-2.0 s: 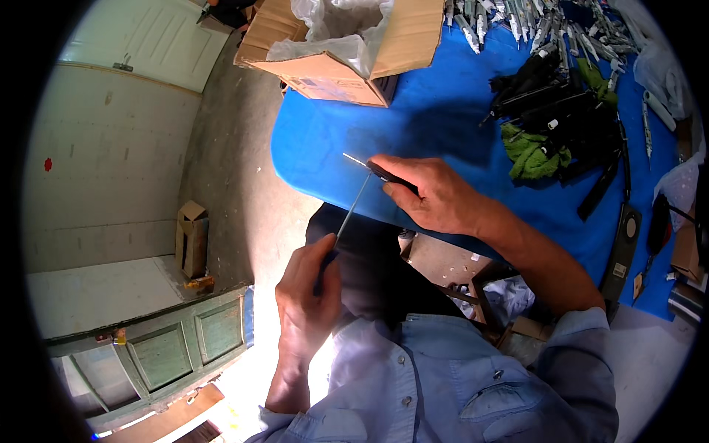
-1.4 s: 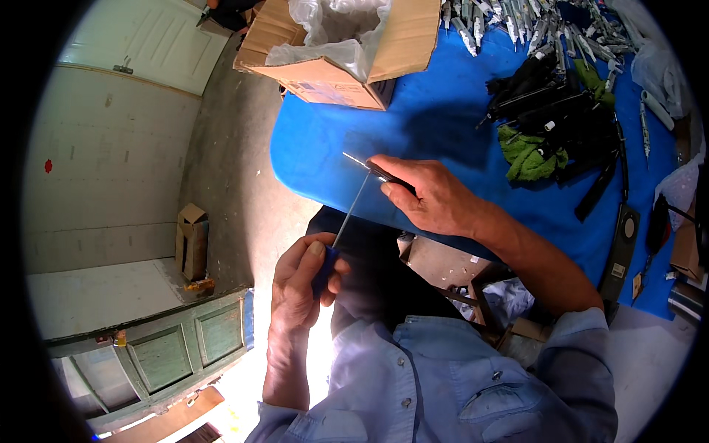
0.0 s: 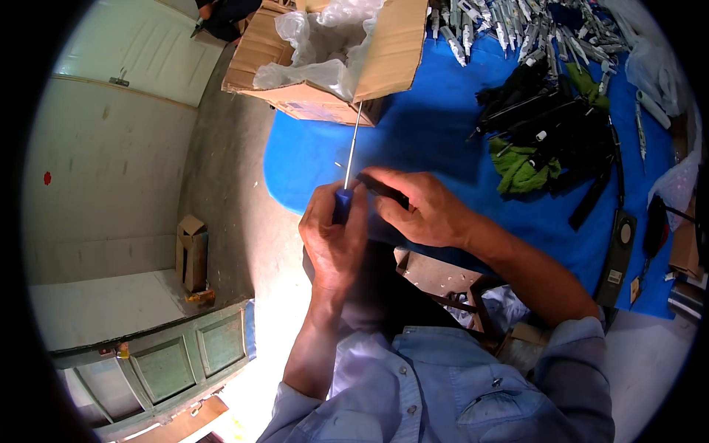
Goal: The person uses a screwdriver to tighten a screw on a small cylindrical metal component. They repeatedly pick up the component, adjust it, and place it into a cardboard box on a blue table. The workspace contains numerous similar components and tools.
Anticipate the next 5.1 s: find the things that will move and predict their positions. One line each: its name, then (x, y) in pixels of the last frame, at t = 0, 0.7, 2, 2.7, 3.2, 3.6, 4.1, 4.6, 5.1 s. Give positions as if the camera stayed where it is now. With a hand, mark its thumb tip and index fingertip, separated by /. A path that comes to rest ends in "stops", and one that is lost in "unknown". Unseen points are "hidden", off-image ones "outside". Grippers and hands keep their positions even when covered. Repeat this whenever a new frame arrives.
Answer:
blue-handled screwdriver: (347, 181) (333, 194) (329, 253) (330, 254) (330, 253) (331, 248) (323, 254) stops
left hand: (359, 192)/(351, 187) (347, 209)/(336, 200) (325, 276)/(321, 250) (326, 275)/(323, 251) (326, 274)/(323, 251) (324, 273)/(327, 255) (317, 271)/(320, 253) (319, 267)/(310, 252) (318, 267)/(311, 253)

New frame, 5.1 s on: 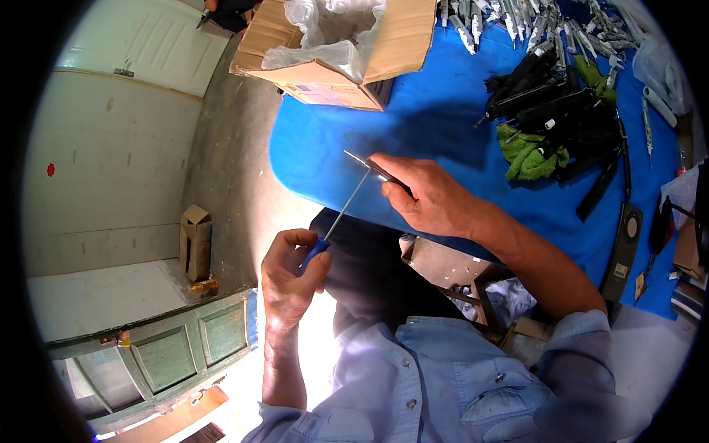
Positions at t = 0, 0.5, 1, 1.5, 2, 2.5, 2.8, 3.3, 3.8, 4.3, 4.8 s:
blue-handled screwdriver: (329, 233) (331, 231) (330, 230) (334, 231) (340, 170) (354, 157) (353, 161) (328, 183) (348, 158) (273, 31) (275, 121)
black cylindrical component with metal shaft: (387, 176) (388, 175) (387, 174) (390, 174) (395, 167) (392, 171) (393, 166) (389, 160) (374, 163) (383, 159) (397, 154)
left hand: (324, 251)/(317, 237) (325, 251)/(320, 239) (319, 242)/(325, 235) (313, 232)/(334, 231) (357, 187)/(351, 183) (370, 167)/(365, 167) (366, 174)/(363, 181) (342, 197)/(343, 205) (367, 173)/(366, 183) (289, 47)/(273, 69) (298, 136)/(290, 139)
right hand: (389, 186)/(372, 158) (390, 185)/(375, 158) (389, 184)/(375, 157) (390, 182)/(375, 155) (392, 177)/(377, 152) (391, 179)/(377, 154) (393, 174)/(377, 151) (383, 176)/(368, 157) (379, 174)/(365, 167) (382, 179)/(366, 162) (393, 164)/(385, 173)

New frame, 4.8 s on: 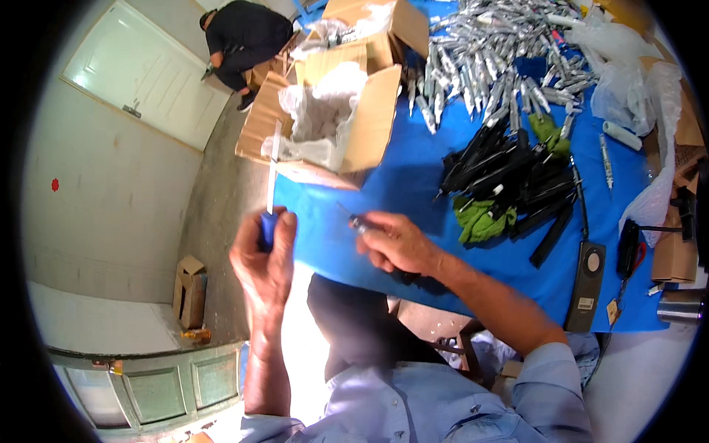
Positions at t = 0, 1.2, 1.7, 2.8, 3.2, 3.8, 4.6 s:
blue-handled screwdriver: (270, 204) (331, 234) (334, 232) (316, 287) (317, 287) (316, 287) (311, 288)
black cylindrical component with metal shaft: (368, 227) (363, 240) (364, 241) (367, 233) (367, 234) (367, 237) (365, 241)
left hand: (287, 218)/(281, 217) (344, 245)/(341, 242) (344, 240)/(342, 245) (316, 304)/(307, 286) (315, 304)/(307, 286) (311, 310)/(315, 295) (301, 298)/(309, 290)
right hand: (364, 236)/(358, 243) (364, 250)/(349, 235) stops

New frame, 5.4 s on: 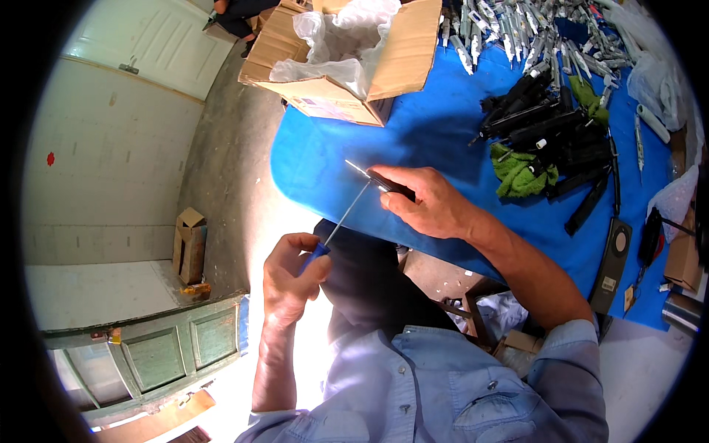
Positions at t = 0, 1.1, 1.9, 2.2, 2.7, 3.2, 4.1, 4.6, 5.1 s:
blue-handled screwdriver: (327, 240) (331, 244) (333, 244) (308, 226) (353, 171) (298, 157) (324, 194) (357, 161) (364, 156)
black cylindrical component with metal shaft: (390, 186) (390, 186) (389, 186) (393, 180) (390, 183) (391, 176) (418, 183) (413, 185) (405, 200)
left hand: (323, 257)/(318, 243) (314, 244)/(324, 241) (318, 244)/(332, 243) (327, 244)/(325, 237) (365, 182)/(361, 182) (319, 156)/(315, 167) (328, 200)/(317, 190) (356, 170)/(347, 155) (350, 150)/(362, 163)
right hand: (387, 199)/(372, 175) (386, 201)/(370, 174) (386, 199)/(371, 180) (387, 193)/(372, 184) (387, 195)/(370, 174) (385, 190)/(368, 177) (406, 161)/(380, 150) (411, 168)/(379, 159) (400, 185)/(371, 187)

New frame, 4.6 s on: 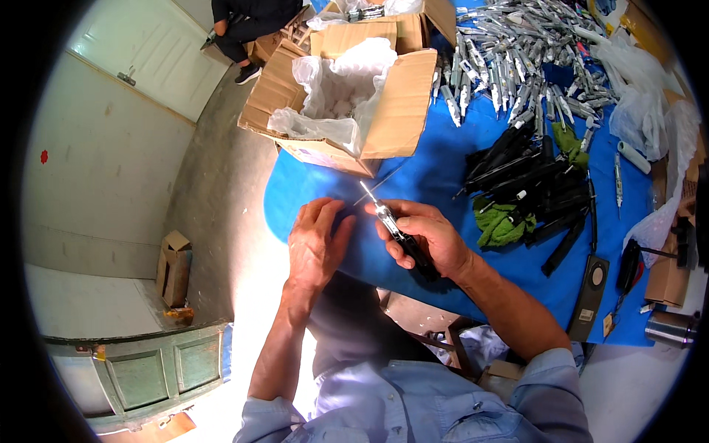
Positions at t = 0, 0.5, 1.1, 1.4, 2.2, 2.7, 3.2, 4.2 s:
black cylindrical component with metal shaft: (401, 235) (393, 249) (382, 250) (379, 255) (380, 250) (371, 242) (371, 240) (319, 334)
small black and metal sleeve piece: hidden hidden hidden hidden hidden hidden (354, 231) (299, 321)
left hand: (347, 218)/(340, 203) (344, 201)/(354, 213) (330, 203)/(340, 220) (326, 211)/(339, 226) (326, 212)/(339, 227) (321, 211)/(336, 227) (360, 248)/(355, 226) (308, 331)/(307, 312)
right hand: (400, 220)/(370, 210) (389, 236)/(362, 235) (387, 257)/(367, 260) (387, 263)/(371, 270) (379, 262)/(360, 232) (376, 254)/(378, 240) (379, 250)/(381, 239) (325, 346)/(321, 340)

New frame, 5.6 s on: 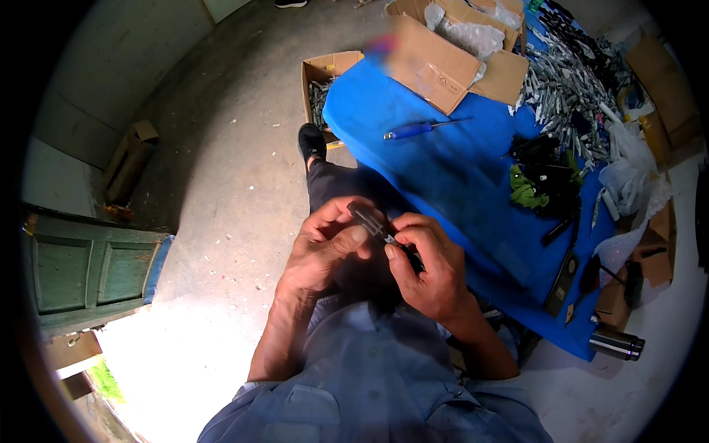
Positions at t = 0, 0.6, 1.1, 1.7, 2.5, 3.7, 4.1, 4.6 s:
black cylindrical component with metal shaft: (392, 240) (392, 247) (416, 239) (456, 224) (434, 245) hidden (468, 227) (466, 220)
small black and metal sleeve piece: (364, 217) (363, 217) (360, 213) (357, 213) (419, 222) hidden hidden hidden
left hand: (363, 231)/(367, 205) (359, 227)/(365, 202) (357, 223)/(362, 199) (351, 217)/(357, 194) (411, 223)/(418, 204) (386, 209)/(388, 204) (413, 214)/(419, 197) (450, 216)/(453, 212)
right hand: (391, 246)/(401, 238) (392, 253)/(406, 246) (422, 251)/(426, 243) (459, 236)/(454, 234) (435, 253)/(431, 251) (629, 249)/(627, 248) (471, 240)/(473, 238) (472, 223)/(475, 213)

